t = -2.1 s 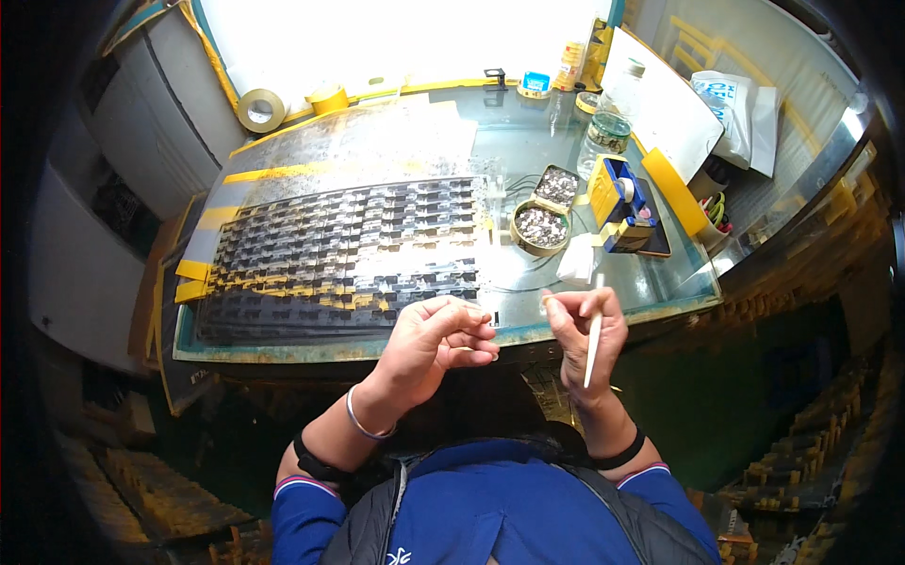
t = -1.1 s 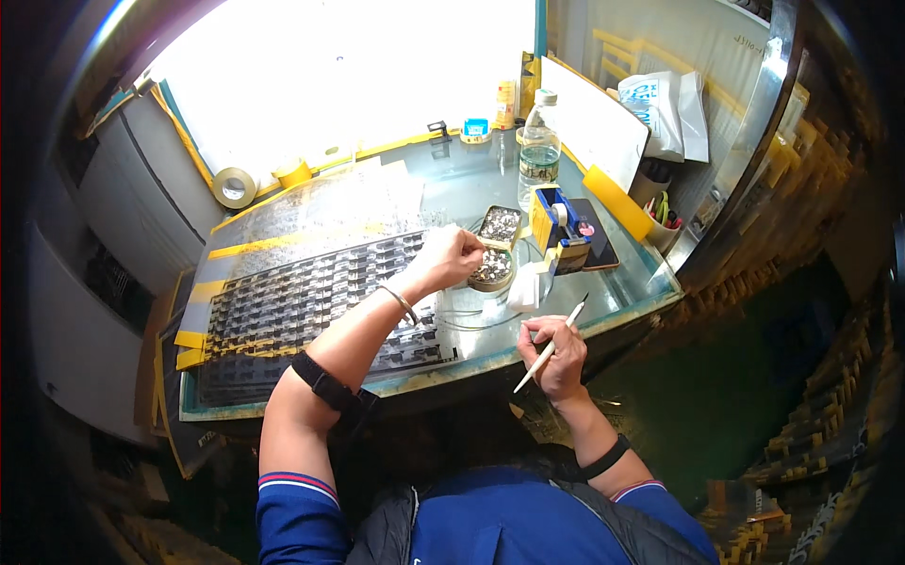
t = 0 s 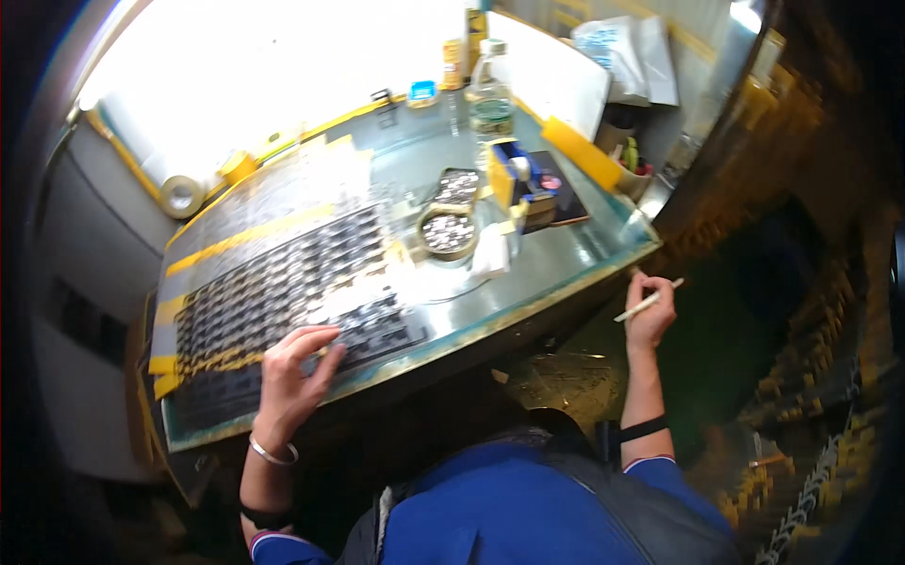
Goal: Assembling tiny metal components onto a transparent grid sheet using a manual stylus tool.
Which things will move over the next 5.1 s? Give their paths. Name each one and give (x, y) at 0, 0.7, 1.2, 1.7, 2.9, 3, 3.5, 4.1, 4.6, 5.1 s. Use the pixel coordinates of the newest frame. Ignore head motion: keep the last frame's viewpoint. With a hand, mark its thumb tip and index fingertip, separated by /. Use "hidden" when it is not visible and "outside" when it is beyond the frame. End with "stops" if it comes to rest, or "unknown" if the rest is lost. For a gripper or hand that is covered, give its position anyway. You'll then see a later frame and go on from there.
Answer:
white stylus tool: (648, 301) (547, 322) (479, 329) (472, 288) (478, 320) (494, 346) (473, 370) (472, 383) (465, 392) (477, 349)
transparent sheet with black grid: (290, 299) (280, 320) (277, 323) (272, 347) (318, 261) stops
transparent sheet with black grid: (293, 308) (293, 308) (279, 333) (275, 353) (317, 272) (318, 270) stops
left hand: (338, 350)/(336, 334) (376, 364)/(388, 348) (414, 384)/(396, 347) (352, 424)/(351, 418) (401, 401)/(382, 360) (402, 399)/(382, 359) (405, 389)/(390, 354) (410, 386)/(398, 354) (409, 381)/(400, 359) (405, 362)/(395, 352)
right hand: (638, 275)/(645, 279) (511, 296)/(516, 291) (447, 308)/(449, 300) (432, 277)/(428, 255) (445, 306)/(447, 273) (456, 328)/(450, 295) (439, 367)/(431, 357) (440, 371)/(431, 364) (436, 375)/(428, 369) (424, 330)/(423, 322)

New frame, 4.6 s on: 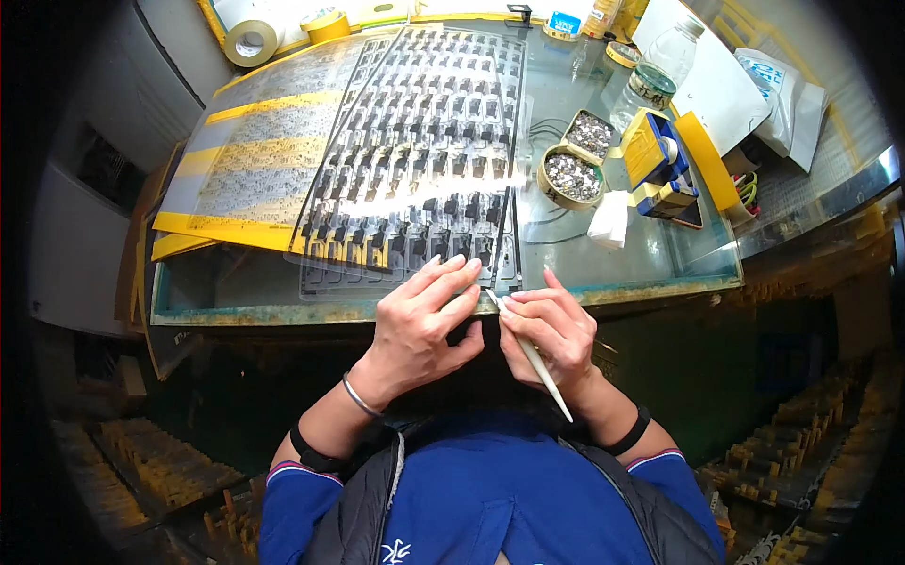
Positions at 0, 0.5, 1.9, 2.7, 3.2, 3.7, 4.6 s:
white stylus tool: (533, 356) (567, 315) (543, 308) (528, 302) (558, 292) (713, 329) (678, 319)
left hand: (473, 321)/(475, 293) (479, 299)/(472, 283) (470, 295)/(478, 275) (491, 311)/(488, 287) (490, 306)/(485, 289) (484, 282)/(486, 272) (477, 282)/(481, 272)
right hand: (505, 325)/(505, 317) (519, 272)/(519, 262) (500, 289)/(506, 273) (503, 281)/(515, 284) (536, 255)/(553, 269) (716, 296)/(720, 303) (670, 278)/(681, 279)

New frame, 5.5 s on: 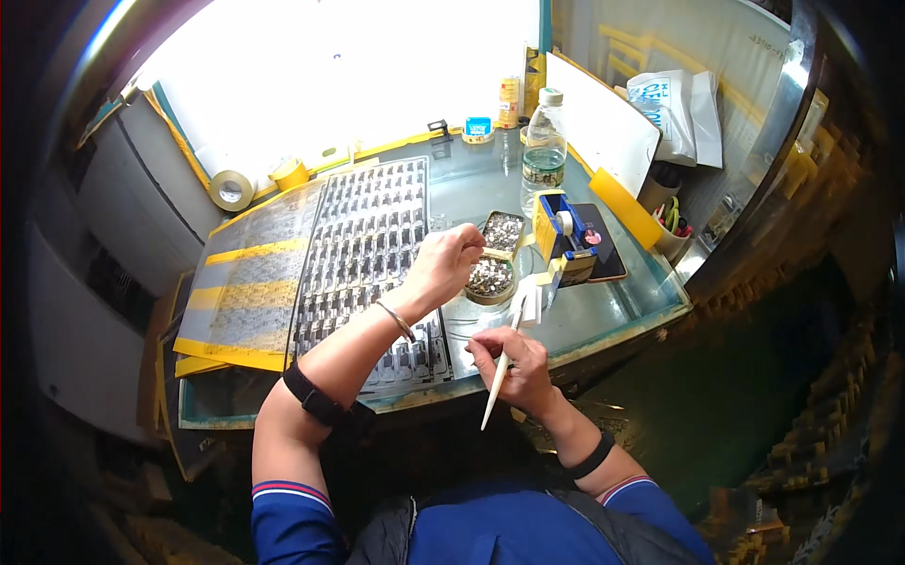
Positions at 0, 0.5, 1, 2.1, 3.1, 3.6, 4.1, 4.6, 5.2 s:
white stylus tool: (503, 362) (517, 363) (524, 400) (511, 405) (493, 382) (494, 380) (489, 378) (498, 366) (484, 367)
transparent sheet with black grid: (368, 261) (364, 272) (356, 279) stops
left hand: (477, 251)/(476, 244) (434, 381)/(438, 347) (448, 417)/(443, 379) (441, 413)/(447, 391) (441, 381)/(443, 374) (434, 378)/(433, 364) (451, 402)/(445, 384) (444, 392)/(442, 383) (443, 387)/(438, 382)
right hand: (474, 348)/(480, 338) (485, 347)/(481, 315) (485, 384)/(481, 374) (480, 396)/(475, 392) (460, 384)/(458, 362) (456, 380)/(456, 363) (461, 373)/(459, 369) (466, 356)/(468, 350) (463, 361)/(465, 352)

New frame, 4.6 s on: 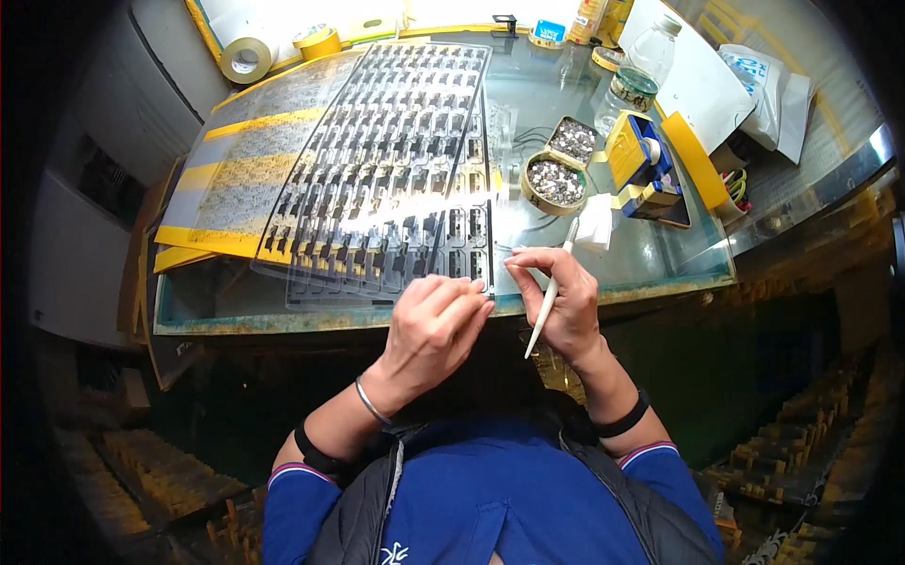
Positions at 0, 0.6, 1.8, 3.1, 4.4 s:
white stylus tool: (552, 288) (535, 286) (710, 333) (584, 331) (578, 337)
left hand: (483, 307)/(484, 297) (480, 302)/(475, 294) (458, 265)/(457, 264) (492, 292)/(499, 290) (490, 291)/(490, 278)
right hand: (514, 269)/(522, 262) (510, 274)/(517, 264) (707, 304)/(715, 311) (514, 306)/(539, 284) (512, 295)/(538, 293)

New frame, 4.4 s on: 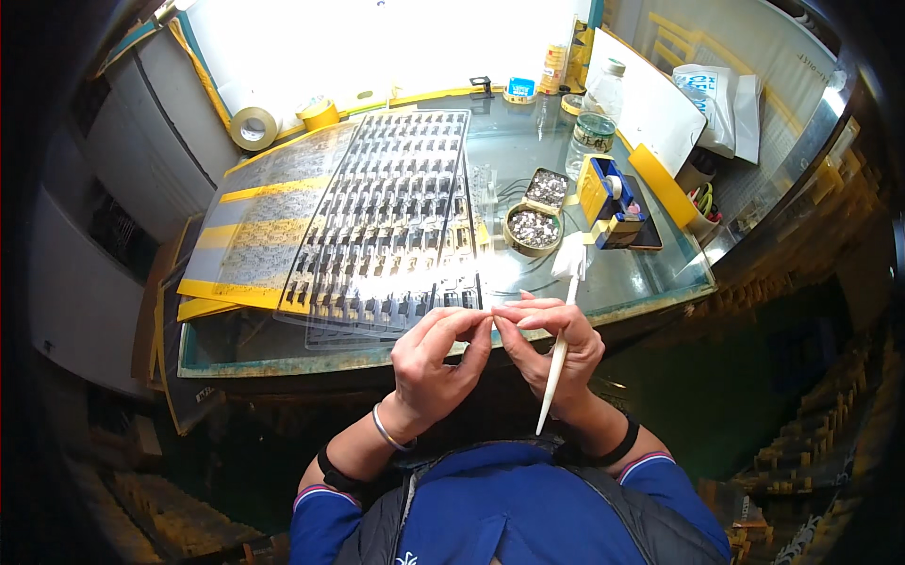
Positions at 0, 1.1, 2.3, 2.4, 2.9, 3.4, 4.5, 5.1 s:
white stylus tool: (559, 353) (558, 346) (549, 356) (549, 356) (550, 357) (583, 333) (703, 359) (690, 340)
left hand: (482, 323)/(481, 312) (485, 332)/(486, 317) (489, 333)/(494, 326) (491, 333)/(495, 326) (487, 336)/(493, 334) (471, 321)/(484, 326) (518, 214)/(530, 209) (505, 209)/(512, 210)
right hand: (500, 325)/(520, 320) (499, 326)/(522, 313) (494, 335)/(532, 342) (493, 334)/(534, 344) (493, 338)/(540, 348) (528, 318)/(567, 320) (694, 327)/(699, 337) (689, 317)/(694, 321)

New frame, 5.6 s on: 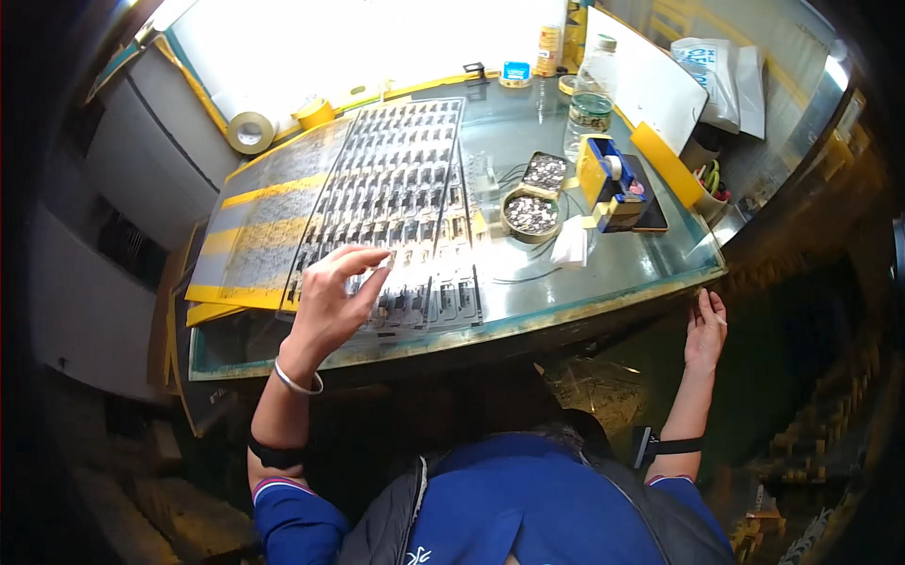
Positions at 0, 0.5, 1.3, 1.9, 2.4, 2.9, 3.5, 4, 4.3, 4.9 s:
white stylus tool: (718, 318) (561, 351) (499, 342) (534, 299) (535, 303) (528, 305) (525, 304) (539, 290) stops
transparent sheet with black grid: (385, 201) (390, 218) (357, 236) (328, 270) (326, 269) (292, 265) (329, 179) (359, 150) stops
transparent sheet with black grid: (400, 216) (398, 223) (362, 242) (330, 277) (329, 275) (295, 271) (329, 185) (358, 155) stops
left hand: (383, 272)/(383, 253) (384, 363)/(361, 324) (305, 353)/(298, 329) (253, 399)/(272, 400) (261, 375)/(261, 379) (239, 363)/(241, 366) (337, 198)/(360, 197) (520, 192)/(560, 196) (512, 186)/(541, 183) (547, 201)/(502, 166)
right hand: (706, 293)/(712, 294) (532, 335)/(538, 300) (458, 353)/(456, 328) (499, 294)/(501, 273) (501, 295)/(502, 279) (495, 299)/(498, 286) (495, 291)/(499, 280) (507, 282)/(513, 271) stops

